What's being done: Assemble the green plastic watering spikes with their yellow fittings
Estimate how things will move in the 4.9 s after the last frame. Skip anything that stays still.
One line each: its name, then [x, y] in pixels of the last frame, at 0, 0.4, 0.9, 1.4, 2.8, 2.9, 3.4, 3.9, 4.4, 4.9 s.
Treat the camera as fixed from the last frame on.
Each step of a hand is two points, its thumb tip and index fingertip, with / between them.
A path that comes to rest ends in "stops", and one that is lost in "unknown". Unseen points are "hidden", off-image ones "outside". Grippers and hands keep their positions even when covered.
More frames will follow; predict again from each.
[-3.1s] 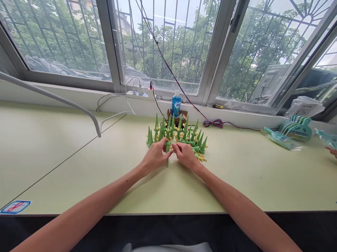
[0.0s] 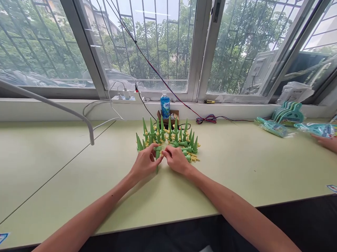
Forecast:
green watering spike: [157, 154] [159, 155] [161, 153] [162, 152] [151, 149] [151, 149] [148, 149] [143, 148] stops
yellow valve fitting: [162, 151] [163, 153] [166, 151] [167, 151] [155, 152] [154, 152] hidden hidden hidden hidden
left hand: [163, 156]/[160, 149] [163, 157]/[161, 149] [160, 151]/[163, 144] [164, 153]/[166, 150] [156, 152]/[150, 155] [156, 152]/[149, 155] [156, 145]/[152, 148] [166, 159]/[163, 165] [164, 159]/[165, 159] [162, 157]/[164, 161]
right hand: [163, 151]/[167, 157] [164, 151]/[170, 160] [168, 145]/[171, 157] [169, 143]/[172, 157] [176, 139]/[177, 144] [177, 139]/[177, 142] [176, 150]/[168, 153] [174, 153]/[167, 155] [173, 154]/[166, 156] [172, 155]/[164, 158]

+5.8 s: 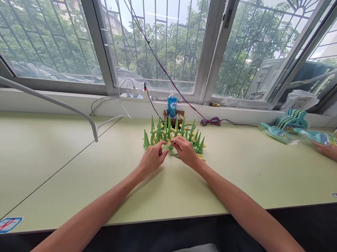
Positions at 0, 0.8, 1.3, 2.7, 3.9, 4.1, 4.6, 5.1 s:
green watering spike: [170, 147] [156, 141] [161, 140] [170, 154] [160, 159] [159, 158] [167, 160] [172, 162]
green watering spike: [181, 156] [181, 156] [181, 156] [180, 155] [167, 156] [164, 156] [176, 160] [176, 160]
yellow valve fitting: hidden [200, 158] [200, 158] hidden hidden hidden [195, 155] [195, 154]
left hand: [167, 150]/[168, 146] [160, 138]/[157, 142] [165, 143]/[160, 147] [173, 160]/[167, 162] [161, 165]/[155, 165] [160, 164]/[153, 164] [170, 166]/[161, 166] [175, 168]/[165, 169]
right hand: [173, 143]/[169, 144] [166, 152]/[164, 149] [164, 155]/[163, 153] [183, 157]/[184, 151] unknown

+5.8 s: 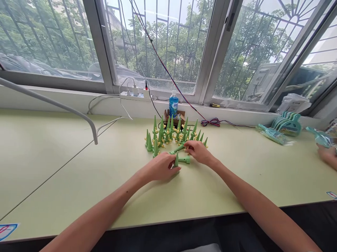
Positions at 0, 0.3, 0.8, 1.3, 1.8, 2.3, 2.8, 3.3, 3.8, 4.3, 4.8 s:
green watering spike: [176, 161] [173, 150] [170, 148] [171, 148] [171, 148] [173, 147] [172, 147] [172, 147] [173, 148] [175, 152] [175, 155]
yellow valve fitting: [187, 148] [184, 138] [178, 146] [176, 148] [176, 149] [177, 149] stops
left hand: [179, 168]/[170, 169] [178, 154]/[173, 158] [174, 145]/[170, 152] [175, 146]/[170, 153] [176, 147]/[169, 154] [176, 149]/[169, 156] [176, 148]/[172, 155] [175, 148]/[170, 156] [172, 146]/[178, 148] [176, 147]/[175, 149] [178, 152]/[174, 151]
right hand: [186, 149]/[184, 148] [184, 140]/[183, 137] [180, 147]/[178, 147] [179, 150]/[176, 148] [178, 151]/[176, 150] [179, 150]/[176, 152] [179, 148]/[177, 151] [179, 149]/[178, 154] [181, 146]/[182, 153] [182, 146]/[181, 152] [180, 148]/[181, 156]

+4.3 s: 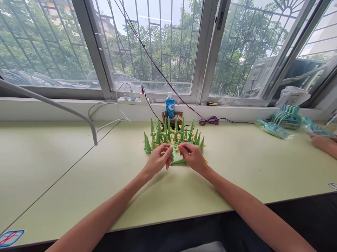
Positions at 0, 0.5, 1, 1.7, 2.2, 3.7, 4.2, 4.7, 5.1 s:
green watering spike: [173, 153] [174, 156] [174, 150] [173, 150] [175, 150] [176, 150] [178, 155] [175, 152] [178, 145]
yellow valve fitting: [177, 148] [177, 149] [179, 146] [178, 148] [179, 149] [180, 147] [180, 148] [180, 148] [182, 144]
left hand: [174, 148]/[173, 150] [176, 153]/[172, 152] [169, 143]/[169, 150] [171, 145]/[177, 162] [176, 151]/[175, 155] [175, 147]/[178, 161] [178, 154]/[174, 160] [177, 156]/[175, 157] [174, 147]/[173, 156]

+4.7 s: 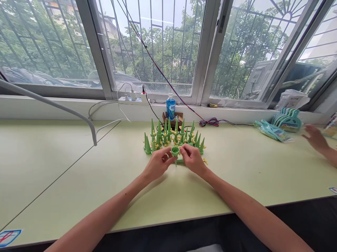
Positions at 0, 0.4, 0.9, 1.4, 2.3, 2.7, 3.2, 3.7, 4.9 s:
green watering spike: [175, 153] [178, 146] [174, 152] [175, 150] [176, 148] [175, 151] [176, 157] [175, 152] [175, 150]
left hand: [177, 157]/[174, 158] [174, 148]/[173, 157] [172, 146]/[177, 158] [178, 158]/[176, 156] [175, 153]/[174, 148] [175, 148]/[176, 162] [178, 156]/[173, 160] [178, 156]/[177, 152] [178, 154]/[176, 159]

